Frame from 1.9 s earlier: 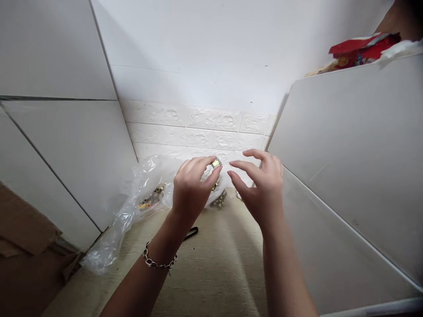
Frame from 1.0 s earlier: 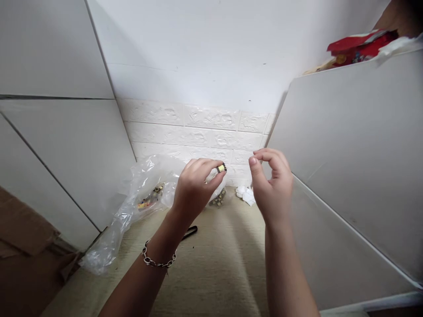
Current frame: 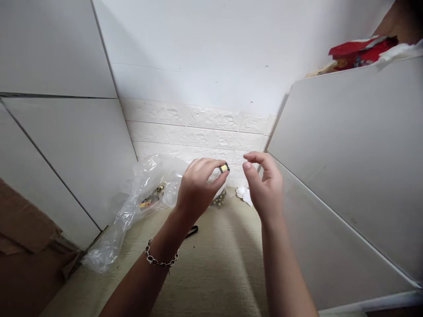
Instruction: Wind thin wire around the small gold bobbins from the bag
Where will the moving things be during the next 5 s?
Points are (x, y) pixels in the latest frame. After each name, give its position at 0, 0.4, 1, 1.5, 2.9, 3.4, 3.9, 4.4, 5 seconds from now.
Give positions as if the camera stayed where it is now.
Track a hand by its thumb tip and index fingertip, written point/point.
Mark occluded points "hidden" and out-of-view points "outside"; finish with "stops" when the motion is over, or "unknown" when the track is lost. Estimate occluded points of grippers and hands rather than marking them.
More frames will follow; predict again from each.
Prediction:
right hand: (246, 164)/(244, 160) (233, 168)/(233, 163) (241, 165)/(239, 169) (246, 167)/(244, 171) (232, 175)/(232, 176) (244, 170)/(239, 174) (243, 168)/(240, 174) (243, 168)/(240, 166) (251, 167)/(245, 168)

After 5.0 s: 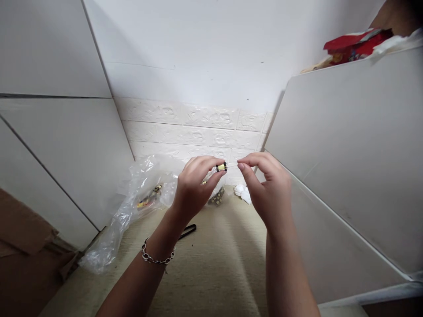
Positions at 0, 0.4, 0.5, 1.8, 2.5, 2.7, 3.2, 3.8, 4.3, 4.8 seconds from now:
small gold and black bobbin with thin wire: (221, 167) (222, 167) (222, 167) (221, 167) (220, 166) (218, 165) (215, 164) (223, 170) (222, 171) (213, 164)
left hand: (222, 171)/(224, 164) (223, 172)/(224, 164) (223, 172)/(224, 165) (222, 171)/(221, 164) (222, 171)/(221, 163) (220, 170)/(219, 162) (217, 168)/(214, 162) (225, 175)/(224, 168) (223, 175)/(224, 167) (212, 167)/(215, 161)
right hand: (244, 164)/(238, 166) (242, 166)/(238, 171) (242, 166)/(238, 171) (244, 164)/(240, 169) (241, 168)/(238, 173) (239, 168)/(236, 174) (241, 164)/(238, 166) (236, 166)/(231, 172) (237, 166)/(233, 173) (218, 164)/(215, 168)

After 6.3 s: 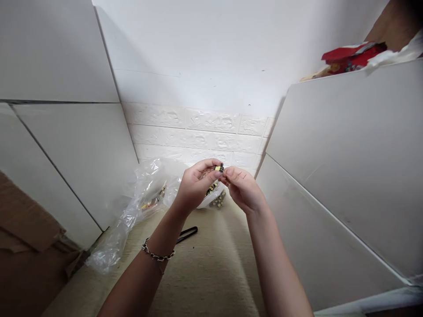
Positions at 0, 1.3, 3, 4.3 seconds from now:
small gold and black bobbin with thin wire: (219, 168) (235, 173) (212, 170) (208, 163)
left hand: (221, 172)/(221, 165) (225, 186)/(224, 164) (216, 175)/(218, 168) (211, 168)/(213, 159)
right hand: (227, 170)/(224, 178) (237, 162)/(227, 174) unknown

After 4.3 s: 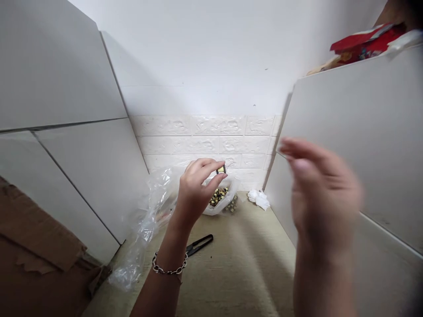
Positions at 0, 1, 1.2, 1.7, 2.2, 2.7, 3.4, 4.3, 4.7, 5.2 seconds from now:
small gold and black bobbin with thin wire: (221, 169) (227, 172) (228, 172) (226, 171) (228, 172) (232, 174) (232, 174) (231, 174) (227, 170) (228, 172)
left hand: (224, 174)/(225, 165) (230, 176)/(232, 167) (230, 176)/(232, 167) (230, 176)/(231, 167) (231, 176)/(232, 167) (234, 178)/(235, 168) (238, 181)/(234, 167) (234, 178)/(233, 172) (228, 175)/(227, 171) (225, 176)/(227, 173)
right hand: (275, 165)/(269, 148) (248, 170)/(242, 162) (244, 170)/(241, 168) (247, 169)/(244, 172) (249, 170)/(247, 168) (246, 171)/(243, 171) (244, 173)/(241, 175) (245, 173)/(241, 175) (241, 174)/(237, 177) (242, 178)/(231, 176)

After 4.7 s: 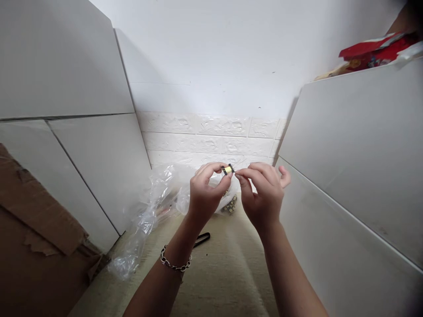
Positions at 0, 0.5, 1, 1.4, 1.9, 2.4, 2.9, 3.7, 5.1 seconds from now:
small gold and black bobbin with thin wire: (228, 170) (229, 172) (229, 176) (228, 178) (236, 178) (236, 176) (234, 175) (228, 172) (236, 178)
left hand: (229, 174)/(228, 170) (226, 175)/(228, 172) (226, 179)/(228, 177) (228, 181)/(229, 179) (236, 179)/(238, 184) (233, 176)/(236, 181) (232, 175)/(233, 181) (230, 176)/(231, 173) (236, 179)/(237, 183)

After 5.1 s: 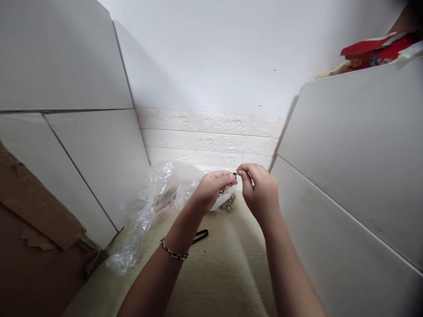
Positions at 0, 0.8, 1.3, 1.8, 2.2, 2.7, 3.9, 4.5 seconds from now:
small gold and black bobbin with thin wire: (234, 175) (233, 173) (234, 172) (232, 171) (232, 171) (220, 165) (232, 173) (234, 175)
left hand: (235, 177)/(236, 181) (231, 172)/(234, 178) (231, 171)/(234, 176) (232, 172)/(233, 177) (232, 173)/(234, 177) (221, 165)/(224, 169) (230, 177)/(235, 173) (232, 178)/(234, 175)
right hand: (242, 172)/(236, 174) (240, 174)/(234, 176) (241, 173)/(235, 173) (239, 174)/(232, 174) (241, 173)/(233, 175) (236, 176)/(229, 178) (241, 169)/(239, 173) (243, 172)/(242, 177)

